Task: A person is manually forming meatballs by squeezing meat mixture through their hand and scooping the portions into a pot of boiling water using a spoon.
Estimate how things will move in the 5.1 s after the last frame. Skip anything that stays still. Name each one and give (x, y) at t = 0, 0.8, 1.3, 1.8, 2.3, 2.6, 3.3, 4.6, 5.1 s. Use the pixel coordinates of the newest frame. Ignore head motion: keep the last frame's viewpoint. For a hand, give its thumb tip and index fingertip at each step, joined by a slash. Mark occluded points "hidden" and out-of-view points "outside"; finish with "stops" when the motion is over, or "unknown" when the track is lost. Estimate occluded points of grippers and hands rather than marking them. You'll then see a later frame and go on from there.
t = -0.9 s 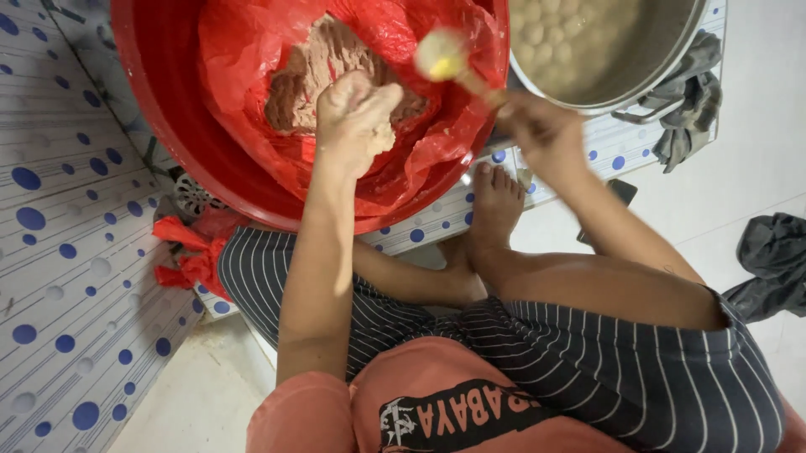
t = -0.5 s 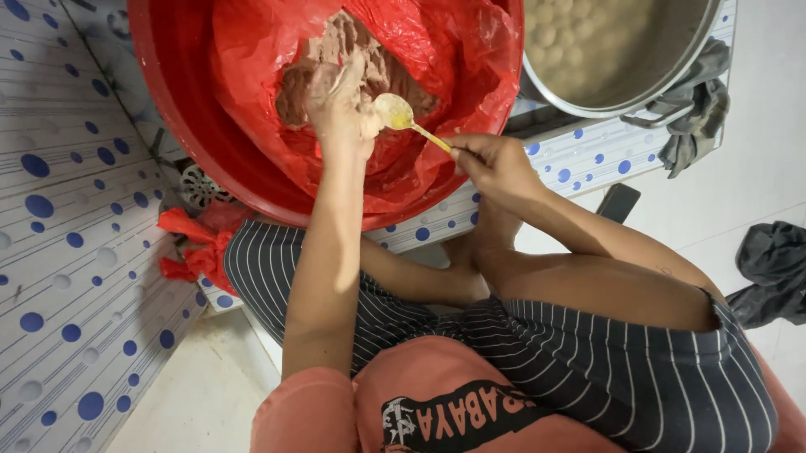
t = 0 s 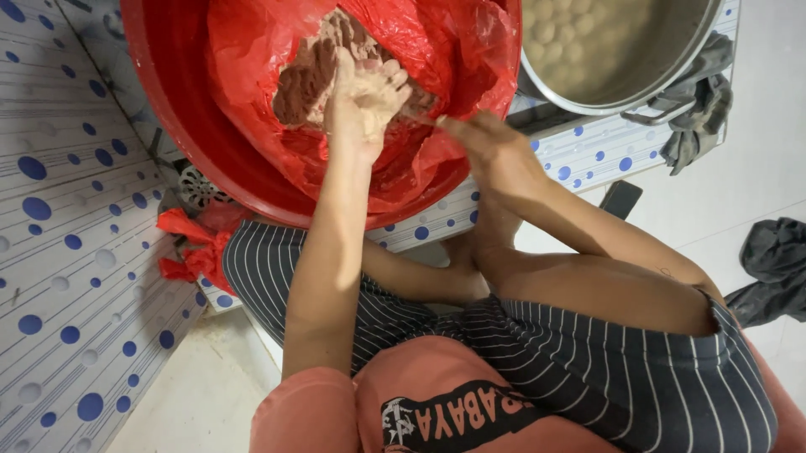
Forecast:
metal spoon: (413, 116) (405, 109) (501, 41) (514, 39) (518, 40) (518, 42) (519, 40) (423, 109) (599, 38)
raw meatball: hidden hidden hidden hidden hidden (382, 88) (383, 91) (399, 102) (582, 20)
left hand: (341, 53)/(377, 65) (350, 70)/(377, 78) (408, 95)/(401, 85) (409, 76)/(402, 74) (418, 83)/(397, 106) (420, 94)/(406, 82) (418, 91)/(405, 88) (403, 99)/(409, 112) (392, 109)/(374, 94)
right hand: (472, 137)/(446, 118) (477, 131)/(449, 111) (535, 86)/(531, 72) (544, 82)/(540, 71) (549, 81)/(543, 71) (549, 83)/(542, 73) (549, 83)/(544, 77) (472, 136)/(456, 128) (623, 80)/(613, 66)

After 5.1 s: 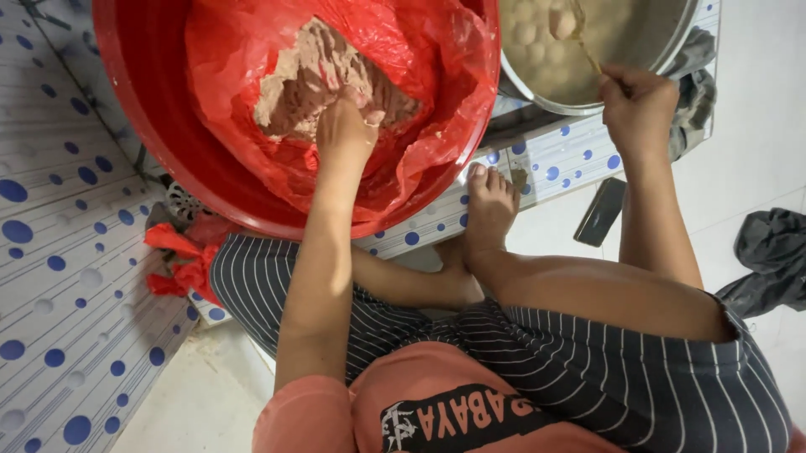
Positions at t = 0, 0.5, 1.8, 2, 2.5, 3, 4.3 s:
metal spoon: (579, 40) (609, 63) (599, 51) (597, 52) (589, 57) (617, 44) (604, 42)
handful of meat paste: hidden hidden hidden hidden (303, 96) (325, 97) (359, 112)
left hand: (377, 117)/(358, 103) (357, 113)/(343, 106) (351, 106)/(354, 103) (343, 123)/(348, 122) (321, 86)/(299, 97) (367, 84)/(331, 73) (360, 77)/(370, 106)
right hand: (605, 81)/(594, 68) (637, 95)/(624, 85) (636, 87)/(625, 74) (634, 87)/(623, 75) (624, 91)/(618, 76) (647, 84)/(638, 71) (639, 80)/(629, 68)

